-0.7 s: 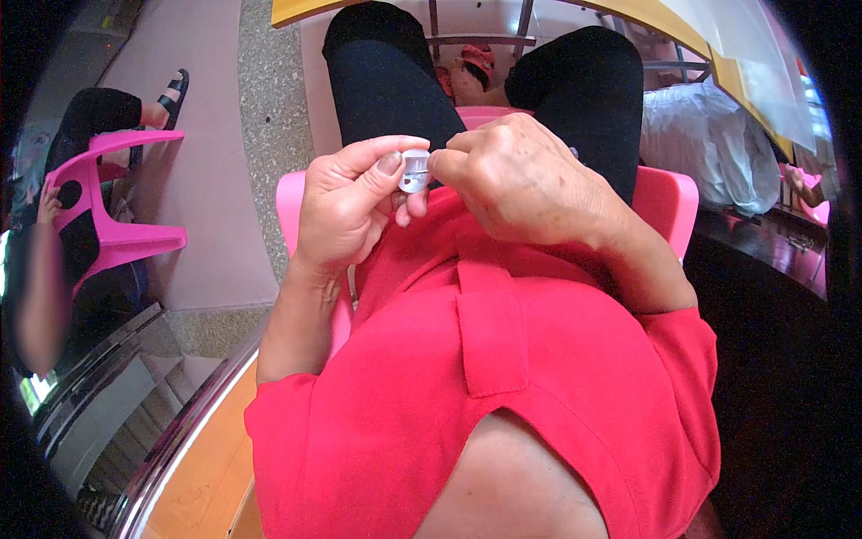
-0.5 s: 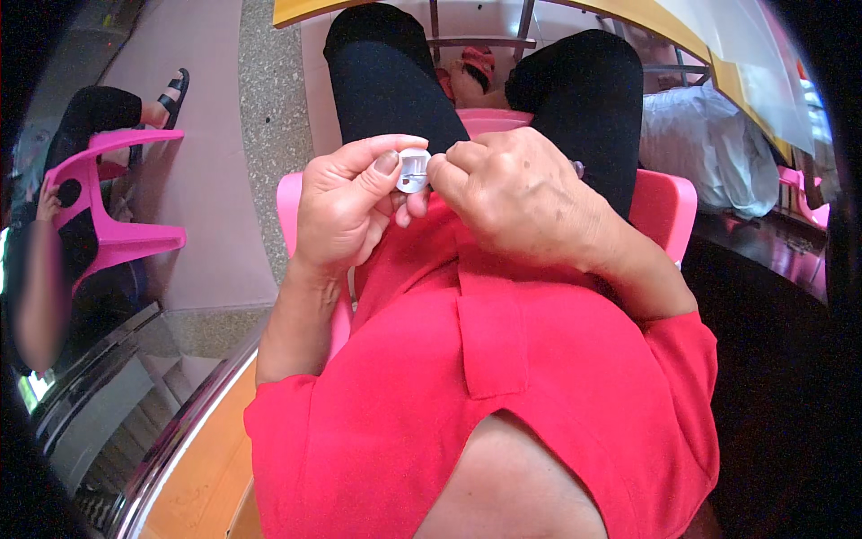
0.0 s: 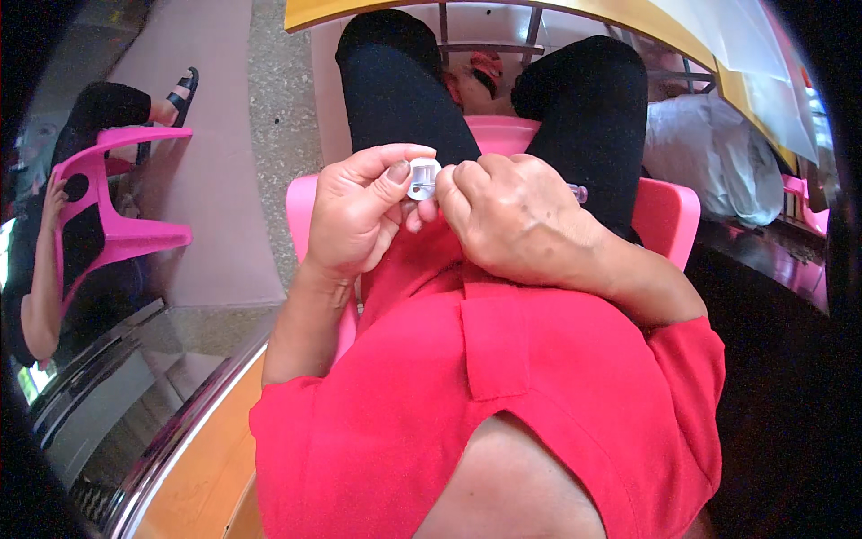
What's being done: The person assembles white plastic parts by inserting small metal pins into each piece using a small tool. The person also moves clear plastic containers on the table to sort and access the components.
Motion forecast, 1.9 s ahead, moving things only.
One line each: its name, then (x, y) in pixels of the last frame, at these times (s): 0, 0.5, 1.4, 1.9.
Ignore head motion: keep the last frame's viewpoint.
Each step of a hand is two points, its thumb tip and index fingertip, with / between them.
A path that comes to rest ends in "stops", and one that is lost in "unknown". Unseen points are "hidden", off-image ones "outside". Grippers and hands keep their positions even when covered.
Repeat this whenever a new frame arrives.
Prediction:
white round plastic part: (423, 179) outside hidden hidden
white round plastic part: hidden outside outside (602, 34)
small metal-tipped tool: (432, 187) (504, 88) (518, 97) (569, 39)
left hand: (402, 165)/(430, 153) outside outside (533, 51)/(543, 52)
right hand: (465, 211)/(463, 191) (533, 113)/(531, 107) (544, 122)/(544, 113) (569, 58)/(549, 57)

